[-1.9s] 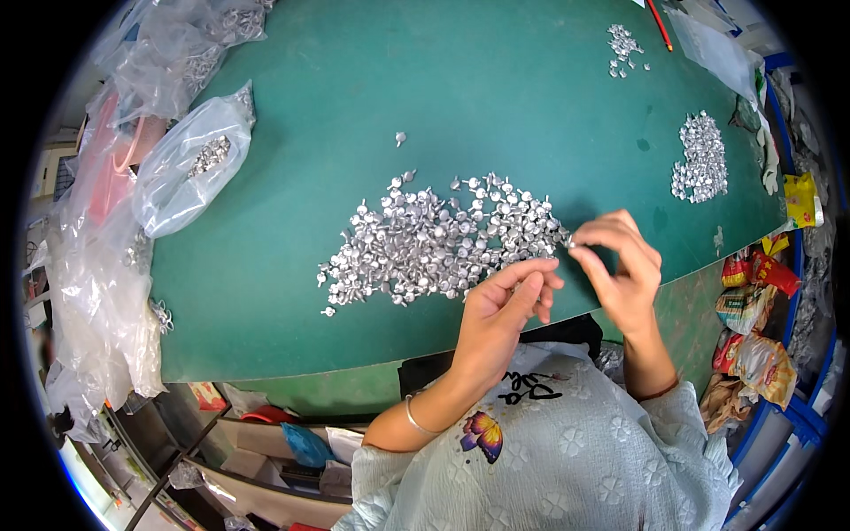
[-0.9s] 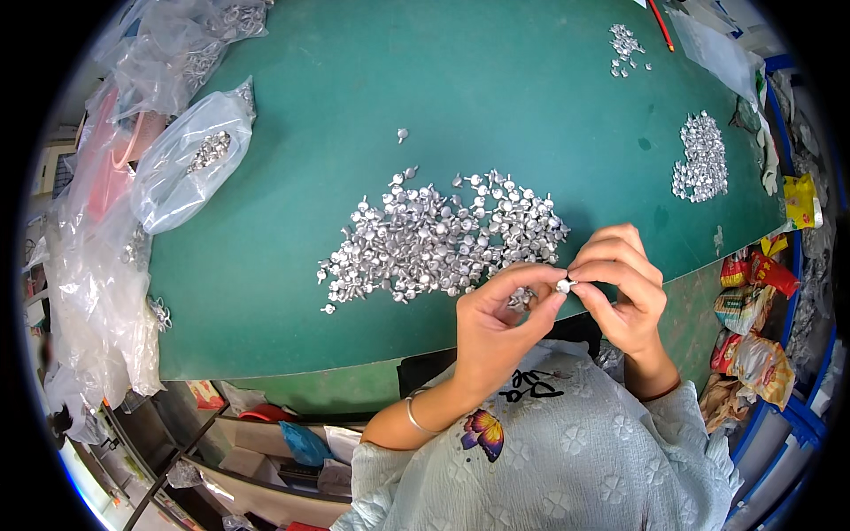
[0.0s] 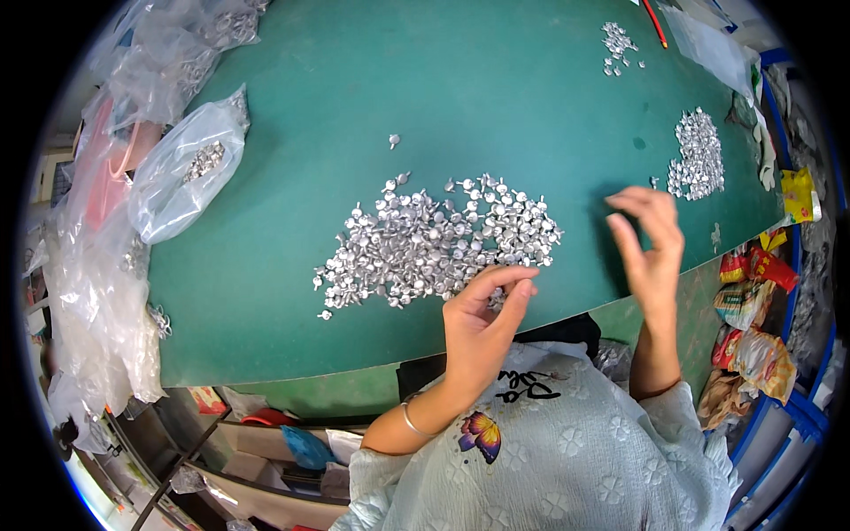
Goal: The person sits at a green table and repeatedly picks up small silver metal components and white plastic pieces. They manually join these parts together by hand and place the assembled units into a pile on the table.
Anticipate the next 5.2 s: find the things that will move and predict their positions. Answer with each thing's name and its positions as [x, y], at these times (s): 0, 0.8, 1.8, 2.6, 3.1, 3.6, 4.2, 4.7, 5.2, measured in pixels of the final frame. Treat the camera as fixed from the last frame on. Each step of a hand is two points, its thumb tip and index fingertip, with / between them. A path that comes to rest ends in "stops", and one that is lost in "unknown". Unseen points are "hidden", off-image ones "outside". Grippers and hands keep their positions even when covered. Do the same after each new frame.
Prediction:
small silver metal part: hidden hidden [559, 232] [555, 286] [614, 205] [657, 190] stops
small silver metal part: hidden hidden hidden hidden hidden hidden [562, 219] [555, 279] [561, 288]
left hand: [527, 287]/[533, 269] [545, 298]/[547, 274] [523, 281]/[539, 273] [548, 294]/[549, 277] [523, 279]/[531, 268] [511, 274]/[533, 271] [522, 280]/[537, 268] [548, 292]/[547, 272] [551, 298]/[552, 284]
right hand: [613, 218]/[617, 204] [560, 289]/[568, 276] [567, 237]/[571, 227] [559, 294]/[565, 277] [620, 214]/[626, 210] [578, 232]/[583, 216] [571, 226]/[575, 218] [563, 283]/[566, 271] [566, 297]/[574, 281]

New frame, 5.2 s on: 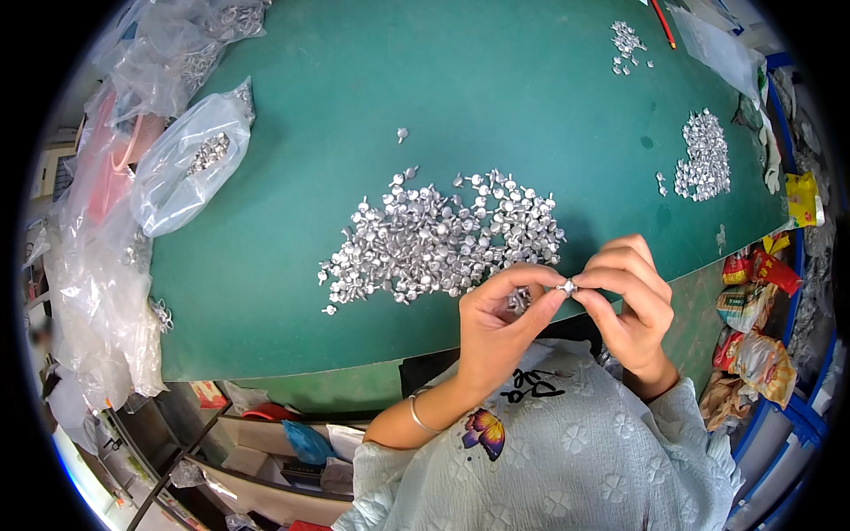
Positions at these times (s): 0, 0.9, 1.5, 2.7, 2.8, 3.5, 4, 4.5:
small silver metal part: [568, 287] [571, 293] [573, 299] [609, 208] [646, 197] [657, 196] stops
small silver metal part: hidden hidden hidden hidden hidden [566, 256] [559, 287] [565, 299]
left hand: [556, 296]/[558, 281] [564, 301]/[564, 289] [565, 305]/[566, 294] [539, 291]/[542, 273] [534, 288]/[538, 274] [540, 290]/[539, 270] [554, 300]/[557, 272] [555, 302]/[554, 301]
right hand: [572, 295]/[581, 279] [575, 298]/[586, 286] [575, 305]/[587, 292] [617, 221]/[621, 219] [649, 204]/[653, 204] [572, 256]/[577, 254] [562, 295]/[568, 279] [562, 297]/[568, 287]

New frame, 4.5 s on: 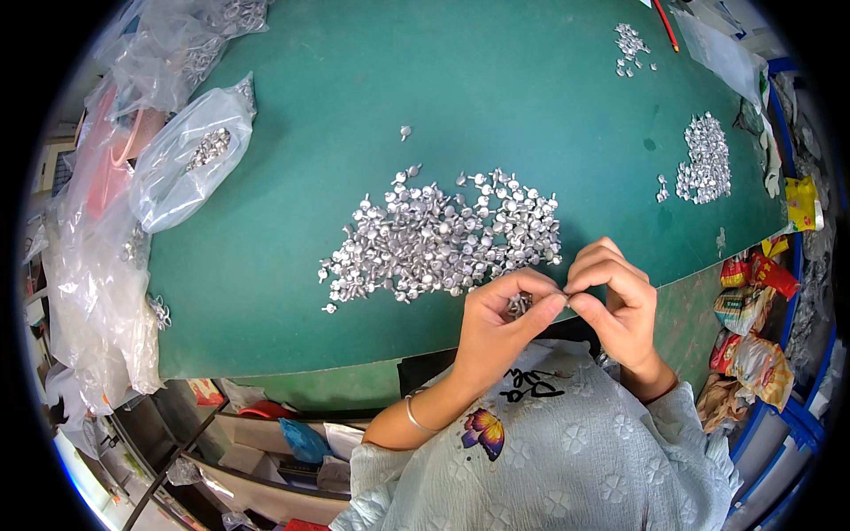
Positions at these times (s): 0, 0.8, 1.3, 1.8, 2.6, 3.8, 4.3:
small silver metal part: hidden hidden hidden [561, 255] [563, 291] hidden hidden
left hand: [557, 302]/[556, 302] [516, 270]/[544, 267] [525, 279]/[545, 265] [539, 287]/[541, 265] [558, 305]/[561, 280] [553, 293]/[551, 271] [551, 303]/[556, 288]
right hand: [565, 297]/[570, 288] [567, 252]/[571, 242] [562, 248]/[565, 239] [567, 257]/[573, 252] [564, 300]/[573, 286] [565, 285]/[570, 274] [568, 297]/[572, 286]

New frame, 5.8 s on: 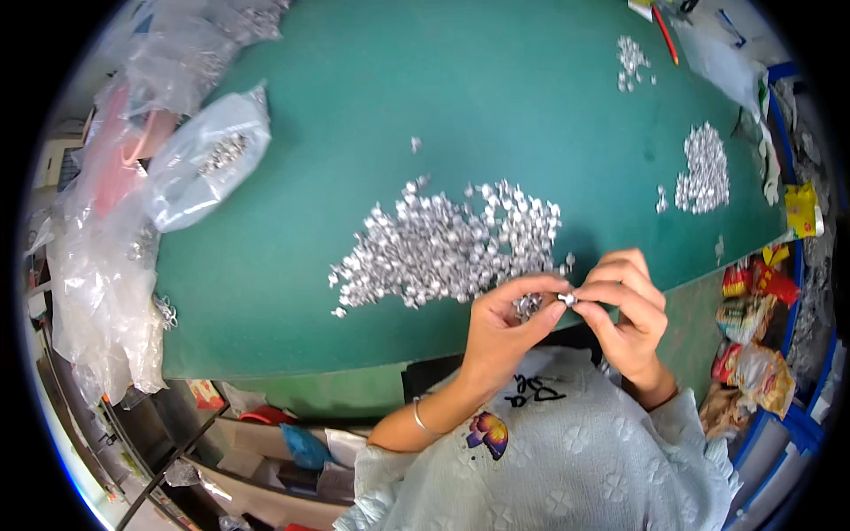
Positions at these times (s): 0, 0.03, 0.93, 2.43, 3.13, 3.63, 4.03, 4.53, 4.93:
small silver metal part: hidden hidden hidden [569, 311] [574, 321] [549, 315] hidden hidden hidden
small silver metal part: hidden hidden hidden [573, 263] [573, 263] [573, 263] [571, 259] [578, 319] [582, 330]
handful of silver metal parts: [526, 307] [523, 304] [508, 318] [527, 332] [532, 337] [531, 338] [529, 337] [537, 328] [540, 336]
left hand: [554, 308]/[558, 282] [552, 307]/[555, 280] [508, 286]/[532, 267] [565, 323]/[570, 301] [570, 333]/[576, 310] [540, 308]/[544, 314] [539, 309]/[552, 298] [568, 326]/[575, 302] [572, 338]/[580, 309]
right hand: [572, 304]/[581, 289] [574, 302]/[582, 287] [561, 211]/[552, 189] [576, 317]/[582, 303] [580, 327]/[588, 317] [597, 273]/[600, 269] [576, 261]/[578, 252] [579, 326]/[585, 310] [583, 333]/[591, 320]

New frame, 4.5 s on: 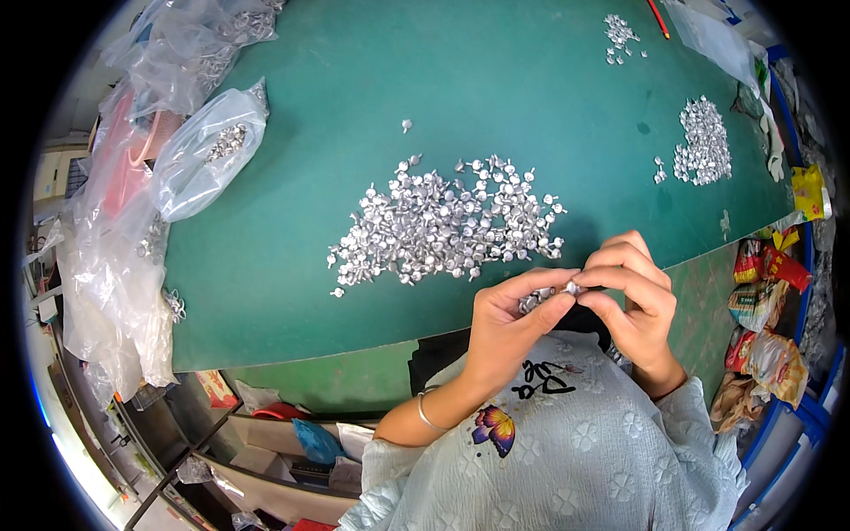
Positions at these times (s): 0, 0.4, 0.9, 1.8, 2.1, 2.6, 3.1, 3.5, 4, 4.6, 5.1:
small silver metal part: [572, 287] [576, 297] [577, 302] [582, 307] [584, 295] [549, 201] [465, 66] hidden hidden hidden hidden
small silver metal part: hidden hidden hidden hidden hidden hidden hidden hidden [489, 178] [508, 259] [515, 268]
handful of silver metal parts: [534, 301] [536, 308] [536, 312] [531, 314] [529, 314] [505, 304] [483, 296] [482, 299] [489, 316] [476, 288] [477, 298]
left hand: [565, 298]/[572, 274] [569, 309]/[577, 279] [566, 313]/[577, 291] [575, 318]/[573, 292] [571, 314]/[573, 289] [504, 263]/[525, 252] [482, 252]/[500, 235] [483, 267]/[501, 248] [497, 276]/[517, 258] [518, 274]/[509, 251] [519, 284]/[512, 259]
right hand: [576, 297]/[580, 279] [580, 304]/[586, 289] [579, 311]/[587, 293] [585, 304]/[586, 297] [597, 282]/[580, 292] [561, 196]/[554, 208] [478, 64]/[466, 61] [533, 250]/[523, 226] [501, 176]/[501, 165] [523, 263]/[513, 249] [526, 275]/[521, 256]

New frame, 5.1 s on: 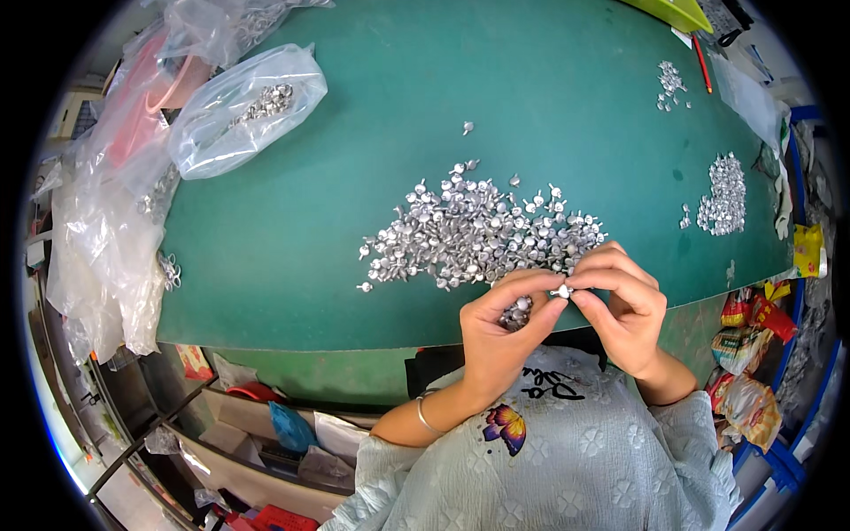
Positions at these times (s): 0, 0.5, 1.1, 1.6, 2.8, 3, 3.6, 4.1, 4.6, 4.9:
small silver metal part: [563, 291] [586, 274] [694, 198] stops
small silver metal part: hidden hidden hidden [537, 213] [576, 303] [578, 309] [580, 317] stops
handful of silver metal parts: [515, 313] [516, 306] [497, 302] [492, 294] [515, 321] [518, 327] [523, 335] [516, 344] [520, 338] [523, 330]
left hand: [557, 306]/[556, 281] [558, 299]/[558, 264] [529, 288]/[532, 272] [524, 280]/[524, 255] [560, 311]/[561, 299] [560, 317]/[564, 304] [561, 325]/[571, 312] [564, 335]/[568, 311] [568, 331]/[571, 308] [561, 326]/[571, 319]
right hand: [567, 298]/[569, 280] [590, 273]/[593, 265] [604, 207]/[606, 192] [538, 224]/[537, 209] [579, 302]/[578, 290] [582, 312]/[584, 296] [581, 324]/[589, 306] [581, 326]/[585, 313] [586, 318]/[589, 308] [582, 317]/[586, 305]

